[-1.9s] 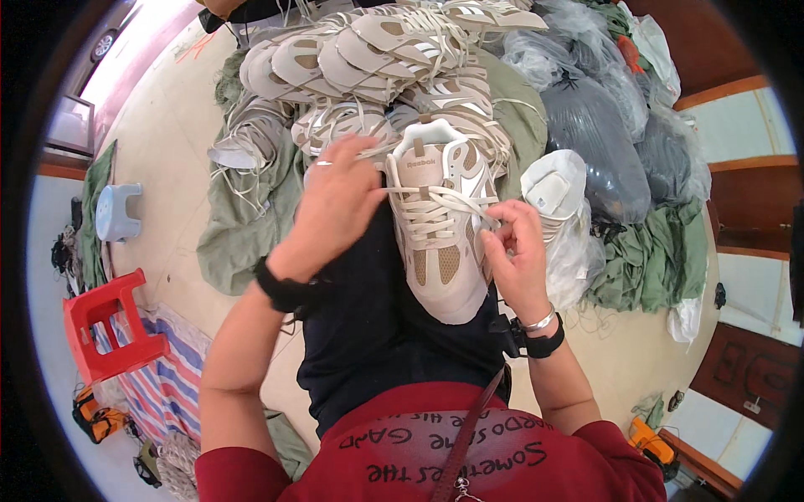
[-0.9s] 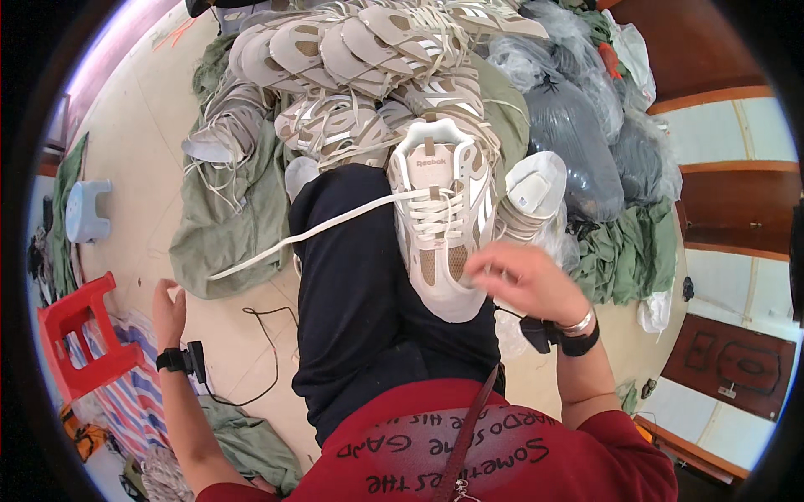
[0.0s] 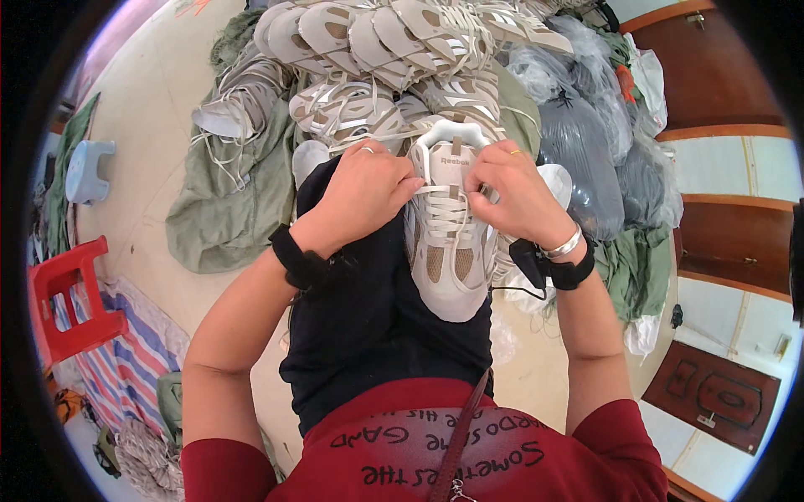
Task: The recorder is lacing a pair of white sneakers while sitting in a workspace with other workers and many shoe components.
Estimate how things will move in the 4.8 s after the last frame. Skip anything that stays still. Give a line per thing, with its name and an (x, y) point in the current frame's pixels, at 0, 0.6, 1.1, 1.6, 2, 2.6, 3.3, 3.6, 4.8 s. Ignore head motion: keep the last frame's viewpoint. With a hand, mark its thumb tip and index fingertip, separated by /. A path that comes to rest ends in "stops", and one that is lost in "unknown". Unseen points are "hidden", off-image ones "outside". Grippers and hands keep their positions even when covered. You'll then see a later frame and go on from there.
flat cream shoelace: (446, 201) (447, 200) (449, 201) (454, 201) (463, 201) (451, 196) (452, 203) (448, 205) (473, 203)
left hand: (417, 182)/(400, 185) (391, 208)/(373, 214) (253, 265)/(252, 281) (207, 286)/(211, 304) (192, 296)/(198, 312) (201, 303)/(207, 317) (177, 307)/(185, 314) (171, 289)/(179, 286) (388, 187)/(395, 180)
right hand: (478, 195)/(479, 191) (478, 194)/(493, 174) (481, 281)/(488, 262) (562, 222)/(560, 216) (601, 177)/(599, 165) (561, 210)/(555, 204) (581, 288)/(581, 287) (571, 307)/(568, 299) (510, 203)/(514, 192)

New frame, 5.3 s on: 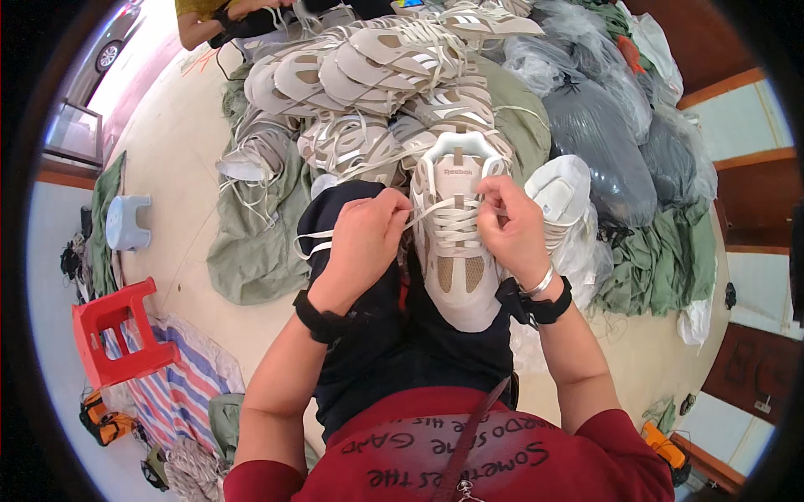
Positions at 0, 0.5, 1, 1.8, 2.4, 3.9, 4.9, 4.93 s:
left hand: (402, 210)/(403, 205) (413, 200)/(410, 203) (420, 198)/(412, 196) (426, 191)/(436, 172) (423, 215)/(432, 205) (424, 204)/(417, 197) stops
right hand: (486, 208)/(482, 192) (489, 203)/(483, 188) (476, 207)/(472, 193) (483, 203)/(477, 188) (500, 218)/(493, 204) (473, 205)/(477, 195) (470, 206)/(475, 204) (469, 205)/(472, 202)

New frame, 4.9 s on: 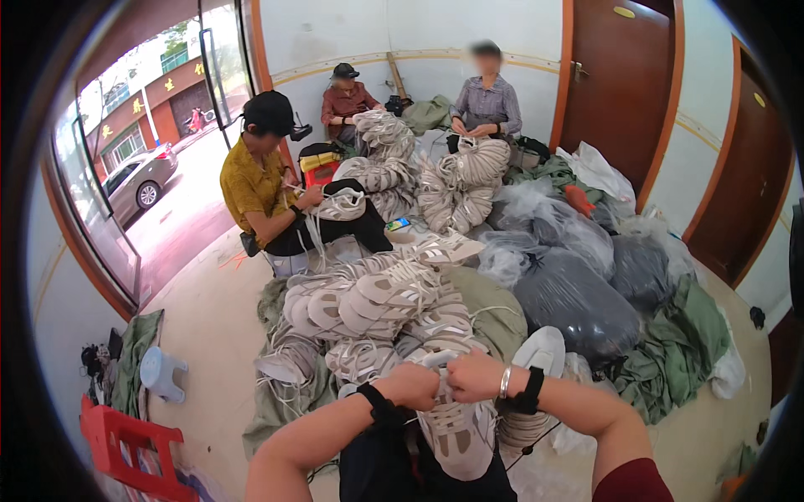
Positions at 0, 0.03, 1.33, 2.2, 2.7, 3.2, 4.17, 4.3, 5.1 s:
beige and white sneaker upper: (455, 420) (455, 420) (449, 415) (449, 415) (440, 408) (457, 409) (420, 413) (429, 414) (438, 418)
flat cream shoelace: (447, 410) (447, 410) (442, 400) (442, 399) (438, 394) (456, 401) (388, 319) (403, 342) (408, 365)
left hand: (426, 401)/(420, 397) (427, 401)/(421, 397) (437, 354)/(436, 351) (467, 488)/(491, 466) (462, 497)/(488, 471) outside/(490, 478) (379, 295)/(401, 304) (373, 294)/(390, 302) (376, 297)/(385, 304)
right hand: (457, 396)/(462, 393) (457, 395)/(460, 392) (441, 356)/(433, 361) (442, 353)/(434, 356) (430, 348)/(426, 353) (448, 180)/(443, 189) (390, 226)/(379, 234) (409, 296)/(396, 306) (396, 336)/(389, 352)

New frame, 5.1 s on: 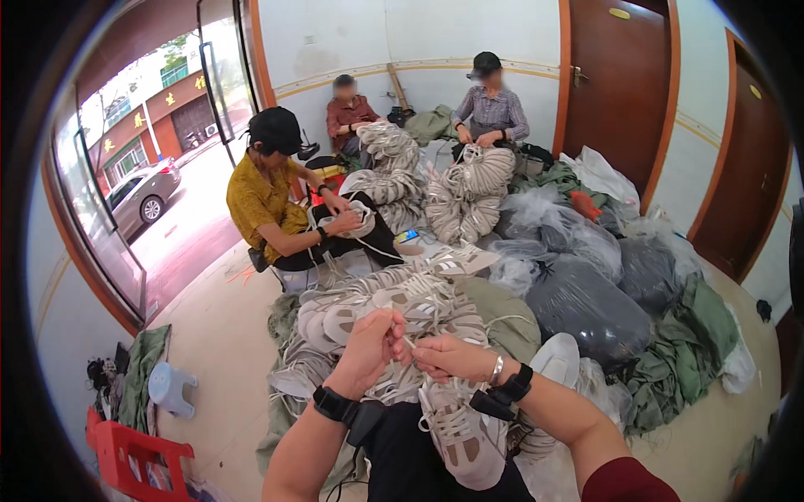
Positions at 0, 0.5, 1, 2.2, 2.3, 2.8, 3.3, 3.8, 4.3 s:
beige and white sneaker upper: (460, 429) (463, 428) (460, 425) (455, 414) (453, 414) (459, 430) stops
flat cream shoelace: (427, 379) (432, 375) (451, 403) (452, 406) (451, 406) (451, 415) stops
left hand: (392, 313)/(401, 320) (395, 363)/(396, 359) (491, 474)/(505, 452) (501, 473)/(510, 459) (500, 475)/(509, 462) (430, 416)/(429, 405) (426, 420)/(422, 417) (419, 419)/(420, 412) (429, 416)/(423, 422)
right hand: (413, 351)/(407, 367) (437, 373)/(436, 387) (440, 368)/(437, 383) (399, 309)/(396, 321) (404, 322)/(402, 337) (440, 357)/(433, 368) stops

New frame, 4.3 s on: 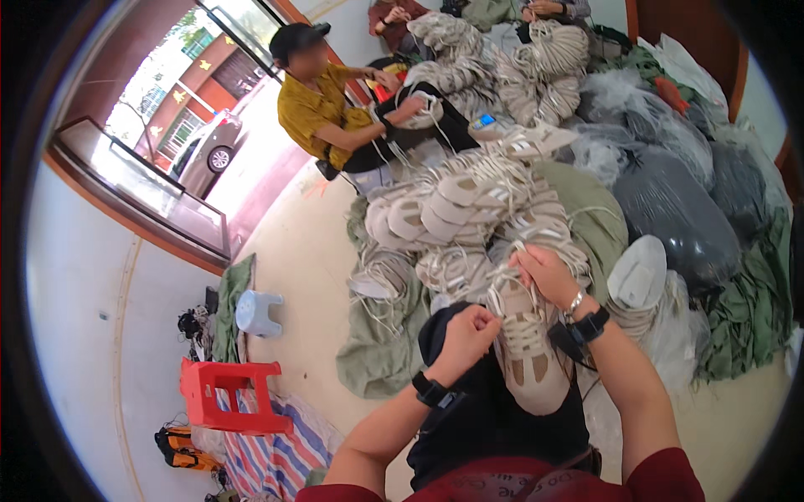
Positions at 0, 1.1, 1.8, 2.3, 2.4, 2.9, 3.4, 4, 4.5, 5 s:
beige and white sneaker upper: (528, 341) (525, 337) (534, 338) (530, 344) (531, 346) (536, 335) (524, 327) (536, 323) (535, 326) (528, 320)
flat cream shoelace: (521, 326) (520, 322) (527, 323) (527, 333) (527, 335) (534, 315) (524, 320) (533, 316) (536, 323) (531, 316)
left hand: (499, 319)/(492, 325) (473, 311)/(480, 312) (534, 300)/(532, 298) (528, 317)/(532, 309) (530, 320)/(532, 311) (533, 313)/(534, 306) (565, 397)/(571, 385) (576, 396)/(579, 380) (573, 398)/(577, 386) (575, 391)/(576, 380)
right hand: (520, 252)/(512, 267) (521, 249)/(512, 261) (524, 244)/(515, 259) (526, 251)/(517, 266) (526, 251)/(517, 266) (522, 243)/(512, 256) (528, 253)/(519, 266) (471, 184)/(474, 193) (521, 279)/(527, 279) (525, 267)/(527, 274)

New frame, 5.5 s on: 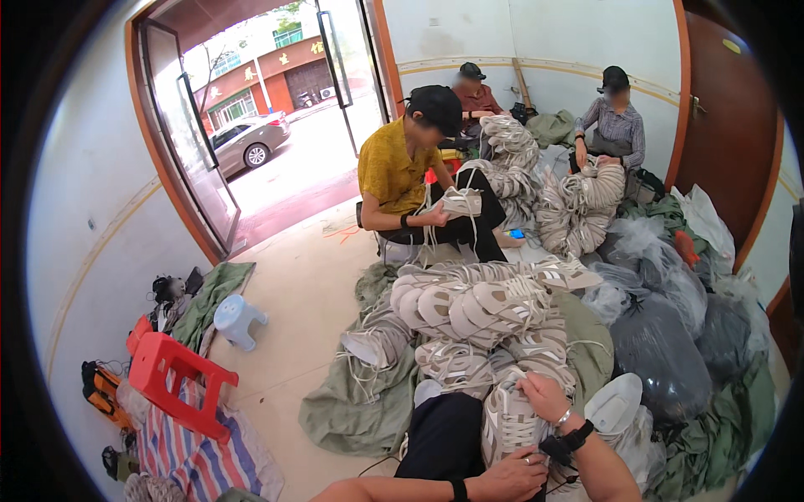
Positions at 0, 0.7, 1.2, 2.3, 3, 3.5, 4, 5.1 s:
left hand: (543, 489)/(542, 483) (542, 489)/(540, 482) (545, 487)/(542, 481) (533, 493)/(542, 485) (497, 418)/(499, 410) (490, 410)/(484, 412) (490, 419)/(487, 425) (476, 406)/(477, 409)
right hand: (524, 381)/(523, 386) (519, 382)/(518, 387) (523, 381)/(523, 387) (521, 384)/(520, 390) (544, 379)/(529, 389) (567, 358)/(549, 365) (552, 379)/(538, 387) (564, 359)/(549, 362)

